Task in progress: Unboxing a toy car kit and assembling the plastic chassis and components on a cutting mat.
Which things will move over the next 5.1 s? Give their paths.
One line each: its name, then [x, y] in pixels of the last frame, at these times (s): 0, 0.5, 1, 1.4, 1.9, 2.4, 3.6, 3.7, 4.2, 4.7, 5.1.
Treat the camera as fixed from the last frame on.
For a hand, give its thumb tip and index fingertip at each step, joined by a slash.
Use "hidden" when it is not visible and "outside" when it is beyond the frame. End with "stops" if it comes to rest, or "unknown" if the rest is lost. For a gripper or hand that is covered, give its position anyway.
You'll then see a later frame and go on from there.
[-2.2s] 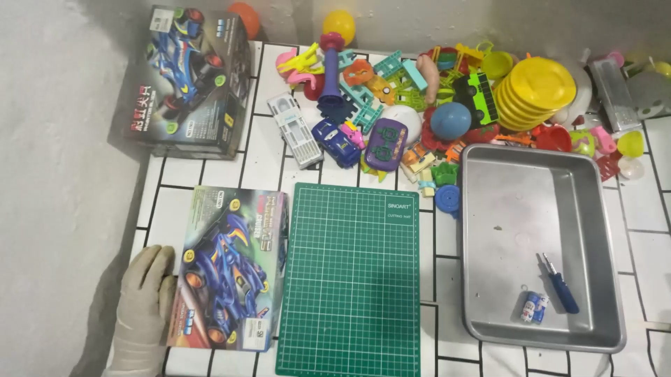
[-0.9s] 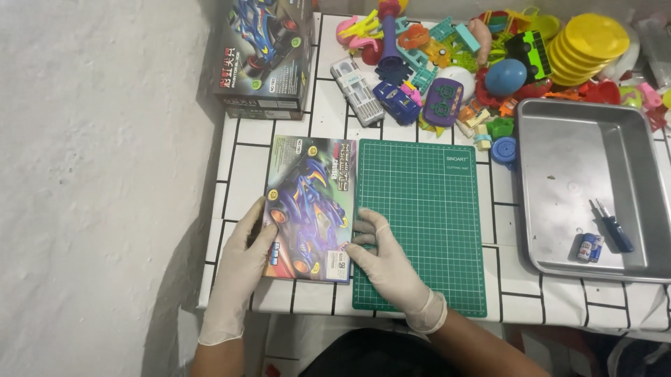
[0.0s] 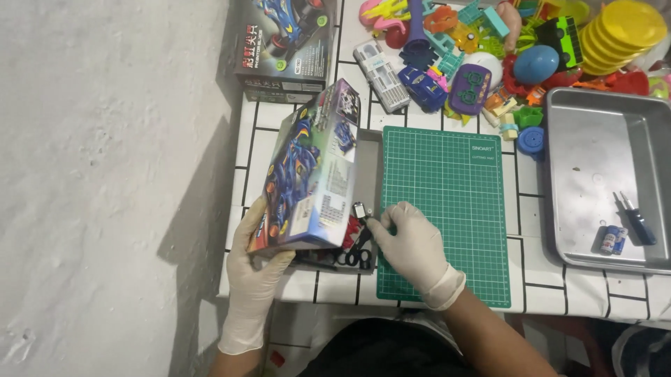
printed toy car box lid: [309, 173] [263, 166] [266, 184] [296, 197] [288, 191] [303, 183] [327, 192] [333, 188] [314, 147] [301, 130] [330, 187]
gray cardboard box base: [359, 199] [350, 189] [410, 185] [658, 140] [667, 104] [666, 110] [669, 152] [623, 148] [402, 171] [357, 188] [352, 185]
black plastic car chassis: [318, 257] [334, 218] [384, 214] [603, 173] [604, 125] [567, 140] stops
red car body shell: [351, 230] [361, 222] [410, 217] [645, 184] [631, 127] [588, 145] stops
small silver and blue motor: [360, 210] [364, 204] [413, 197] [660, 158] hidden hidden hidden hidden hidden hidden hidden
bunch of black wheels and small kit parts: [356, 257] [376, 251] [425, 246] [652, 223] [632, 168] [619, 153] [611, 157] stops
left hand: [292, 251]/[260, 203] [273, 254]/[241, 218] [289, 266]/[241, 237] [311, 271]/[246, 238] [296, 270]/[226, 264] [301, 264]/[250, 240] [342, 271]/[351, 261] [351, 275]/[342, 254] [321, 267]/[297, 237] [278, 271]/[258, 258] [284, 263]/[271, 248]
right hand: [372, 222]/[388, 234] [395, 208]/[399, 207] [466, 192]/[456, 172] outside outside [655, 135]/outside outside outside [414, 262]/[416, 190] [380, 284]/[382, 204] [382, 267]/[382, 210]

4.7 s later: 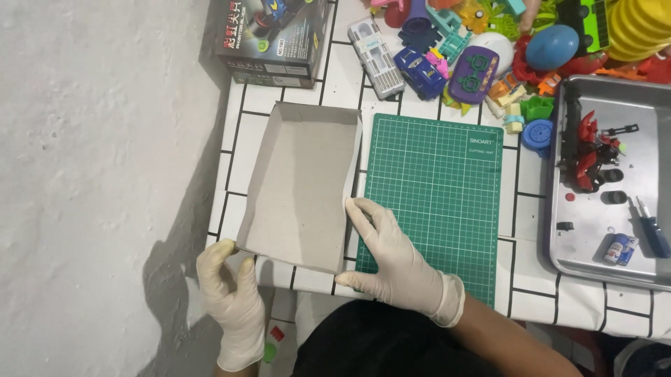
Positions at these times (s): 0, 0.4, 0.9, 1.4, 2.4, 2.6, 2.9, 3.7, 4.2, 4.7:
printed toy car box lid: [275, 117] [301, 179] [300, 171] [299, 167] [309, 171] hidden hidden hidden hidden hidden
gray cardboard box base: [302, 186] [301, 181] [303, 172] [305, 167] [315, 171] [293, 160] stops
black plastic car chassis: [570, 141] [570, 141] [570, 141] [570, 141] [570, 141] [570, 141] [575, 130] [598, 156] [428, 200] [417, 208]
left hand: [245, 259]/[225, 246] [252, 252]/[240, 236] [255, 243]/[241, 228] [255, 238]/[239, 224] [282, 246]/[275, 232] [270, 239]/[263, 230] [292, 245]/[279, 227] [303, 249]/[292, 219] [414, 254]/[404, 219] [409, 256]/[405, 218]
right hand: [339, 282]/[350, 200] [344, 264]/[352, 206] [334, 248]/[342, 203] [339, 241]/[339, 208] [404, 227]/[410, 202] [552, 178]/[579, 153] [562, 168]/[568, 160] [643, 204]/[642, 196] [435, 252]/[435, 242] [419, 260]/[446, 205]

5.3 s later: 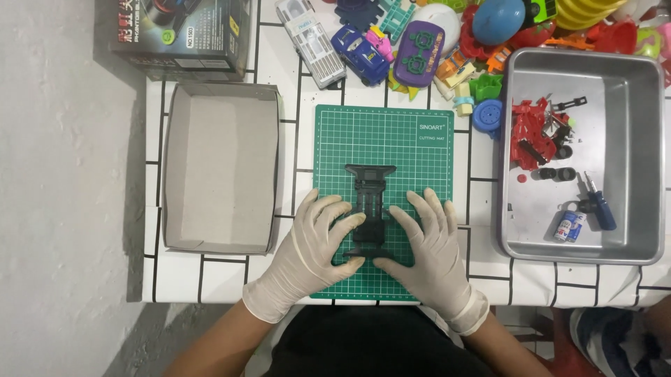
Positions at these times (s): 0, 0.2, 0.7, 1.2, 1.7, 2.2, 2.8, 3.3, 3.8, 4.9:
right hand: [378, 262]/[391, 208] [377, 264]/[391, 207] [378, 261]/[391, 207] [378, 260]/[391, 208] [376, 262]/[390, 207] [376, 263]/[390, 208] [376, 261]/[389, 209] [376, 261]/[389, 209] [377, 261]/[389, 209] [530, 230]/[522, 229]

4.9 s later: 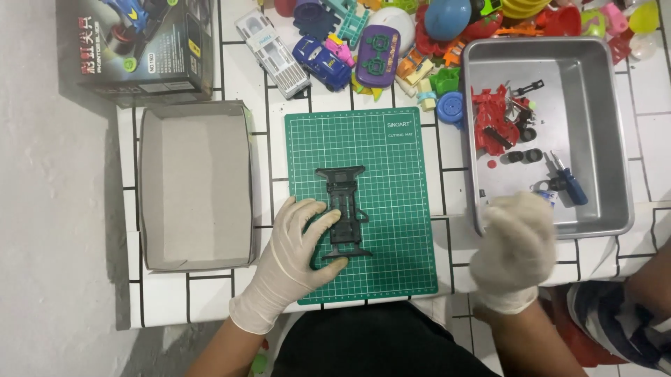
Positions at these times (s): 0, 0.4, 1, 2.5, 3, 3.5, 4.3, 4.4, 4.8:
small silver and blue motor: [513, 113] [513, 113] [516, 113] [486, 163] [419, 218] [395, 243] [387, 246] [388, 253] [377, 263]
right hand: [496, 212]/[487, 212] [562, 135]/[553, 126] [521, 122]/[519, 115] [495, 179]/[477, 141] [422, 225]/[409, 211] [394, 251]/[386, 235] [396, 253]/[388, 237] [395, 259]/[388, 243] [381, 272]/[380, 257]

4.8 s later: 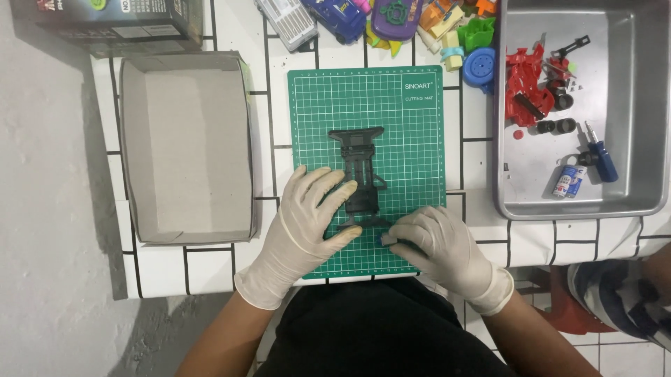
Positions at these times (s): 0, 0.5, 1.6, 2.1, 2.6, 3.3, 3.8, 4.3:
red car body shell: [526, 87] [526, 87] [566, 84] [452, 156] [411, 174] [407, 175] [409, 176] [420, 179]
left hand: [364, 233]/[357, 185] [366, 235]/[359, 185] [369, 237]/[354, 182] [377, 238]/[363, 171] [368, 231]/[368, 175] [366, 231]/[370, 173] [371, 235]/[369, 172] [371, 224]/[367, 173]
right hand: [390, 248]/[390, 232] [384, 242]/[391, 234] [577, 122]/[570, 119] [475, 192]/[458, 171] [442, 228]/[433, 206] [409, 218]/[412, 180] [408, 220]/[414, 181] [542, 148]/[536, 135]

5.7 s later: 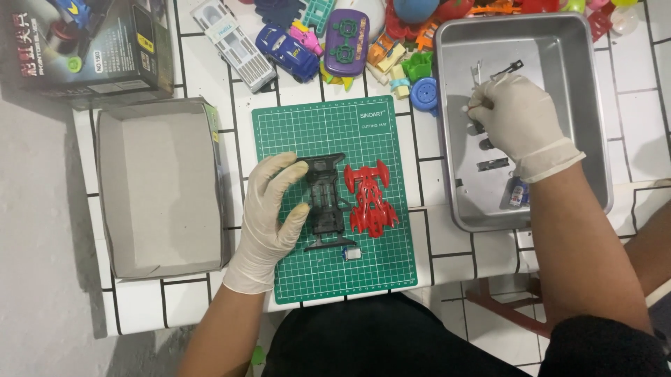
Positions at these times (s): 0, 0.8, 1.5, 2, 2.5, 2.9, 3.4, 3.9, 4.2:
tiny red plastic part: hidden hidden hidden hidden hidden hidden hidden [509, 94] [387, 141]
left hand: [305, 205]/[302, 166] [306, 202]/[308, 173] [305, 201]/[309, 175] [306, 202]/[309, 177] [302, 201]/[307, 177] [303, 201]/[307, 177] [301, 201]/[306, 177] [289, 213]/[288, 183] [289, 229]/[267, 193]
right hand: [477, 112]/[474, 118] [514, 115]/[506, 111] [505, 110]/[497, 100] [504, 113]/[502, 106] [526, 89]/[519, 84] [524, 84]/[515, 82] [522, 88]/[516, 89] [515, 93]/[510, 92] [395, 141]/[392, 143]

